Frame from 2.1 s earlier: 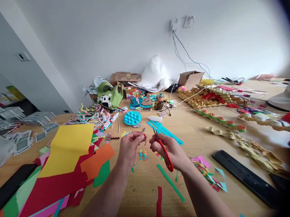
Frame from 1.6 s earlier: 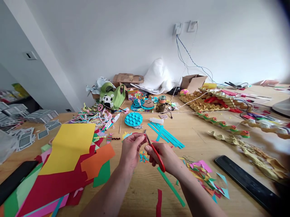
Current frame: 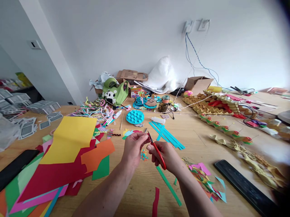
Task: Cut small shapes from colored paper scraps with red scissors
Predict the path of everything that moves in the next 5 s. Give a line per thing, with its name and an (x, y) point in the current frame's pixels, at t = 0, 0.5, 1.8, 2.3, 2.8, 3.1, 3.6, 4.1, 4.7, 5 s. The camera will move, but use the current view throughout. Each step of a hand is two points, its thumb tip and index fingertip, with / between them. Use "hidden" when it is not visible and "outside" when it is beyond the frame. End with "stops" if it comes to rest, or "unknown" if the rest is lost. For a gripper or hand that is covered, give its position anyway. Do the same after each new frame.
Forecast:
red scissors: (157, 149) (157, 150) (159, 151) (159, 151) (160, 151) (160, 152) stops
tiny red paper piece: (148, 136) (148, 136) (149, 137) (150, 138) (150, 138) (149, 138) (149, 138) (149, 138) (150, 140) (150, 141)
right hand: (145, 146)/(152, 156) (145, 147)/(152, 156) (146, 149)/(154, 157) (146, 150)/(154, 156) (146, 150)/(155, 157) (146, 149)/(154, 157) (146, 150)/(154, 157) (148, 149)/(155, 157) (148, 152)/(155, 160) (148, 153)/(156, 160)

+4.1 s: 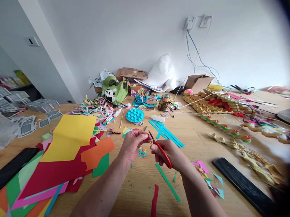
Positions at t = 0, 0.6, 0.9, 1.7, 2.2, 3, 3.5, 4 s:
red scissors: (160, 149) (160, 151) (161, 151) (164, 143) (170, 140) (161, 154) (168, 146) (170, 141)
short red paper strip: hidden hidden hidden hidden hidden (147, 153) (154, 149) (152, 137)
left hand: (149, 135)/(149, 135) (150, 137)/(148, 137) (150, 138)/(149, 138) (144, 136)/(144, 136) (126, 153)/(128, 155) (153, 149)/(152, 148) (155, 151)/(155, 146) (152, 141)/(150, 141)
right hand: (147, 147)/(155, 155) (148, 150)/(154, 157) (148, 151)/(155, 158) (152, 145)/(155, 146) (157, 143)/(160, 144) (153, 156)/(155, 155) (157, 146)/(158, 144) (158, 136)/(160, 134)

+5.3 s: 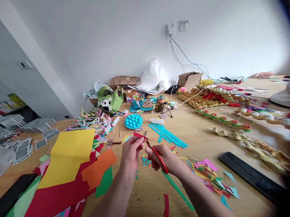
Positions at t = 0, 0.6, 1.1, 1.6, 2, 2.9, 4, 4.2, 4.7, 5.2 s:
short red paper strip: (139, 136) (141, 139) (142, 140) (142, 140) (142, 140) (142, 140) (143, 138) stops
left hand: (144, 138)/(142, 140) (148, 141)/(147, 144) (149, 140)/(149, 144) (149, 141)/(149, 144) (148, 141)/(149, 144) (149, 142)/(150, 144) stops
right hand: (143, 150)/(150, 162) (145, 150)/(151, 161) (146, 150)/(152, 161) (146, 150)/(153, 161) (146, 149)/(151, 159) (146, 152)/(154, 160) (147, 153)/(155, 161) stops

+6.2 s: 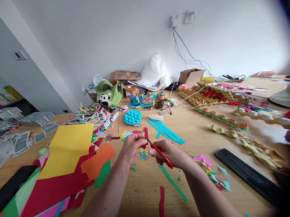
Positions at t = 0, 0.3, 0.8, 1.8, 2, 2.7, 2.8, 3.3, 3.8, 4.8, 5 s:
short red paper strip: (146, 133) (146, 133) (148, 135) (152, 139) (153, 138) (154, 137) (154, 137) (153, 136) (154, 137) stops
left hand: (148, 141)/(146, 140) (148, 141)/(147, 142) (148, 143)/(147, 142) (146, 142)/(147, 143) (147, 140)/(147, 141) (148, 142)/(147, 141) (149, 142)/(148, 141) (149, 141)/(148, 141) (149, 140)/(148, 140) (145, 136)/(143, 132) (140, 132)/(137, 132)
right hand: (146, 152)/(156, 158) (146, 153)/(156, 159) (146, 154)/(158, 159) (148, 156)/(159, 159) (147, 154)/(158, 158) (148, 152)/(155, 157) (148, 151)/(155, 157) (149, 149)/(153, 156) (148, 149)/(154, 156) (148, 148)/(154, 156) (149, 144)/(154, 154)

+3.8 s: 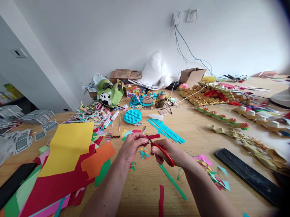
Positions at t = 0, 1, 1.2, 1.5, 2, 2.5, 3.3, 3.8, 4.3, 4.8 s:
left hand: (149, 139)/(148, 139) (145, 135)/(143, 131) (140, 131)/(138, 131) (149, 137)/(147, 136) (147, 136)/(146, 136) (147, 138)/(146, 137) (149, 138)/(147, 137) stops

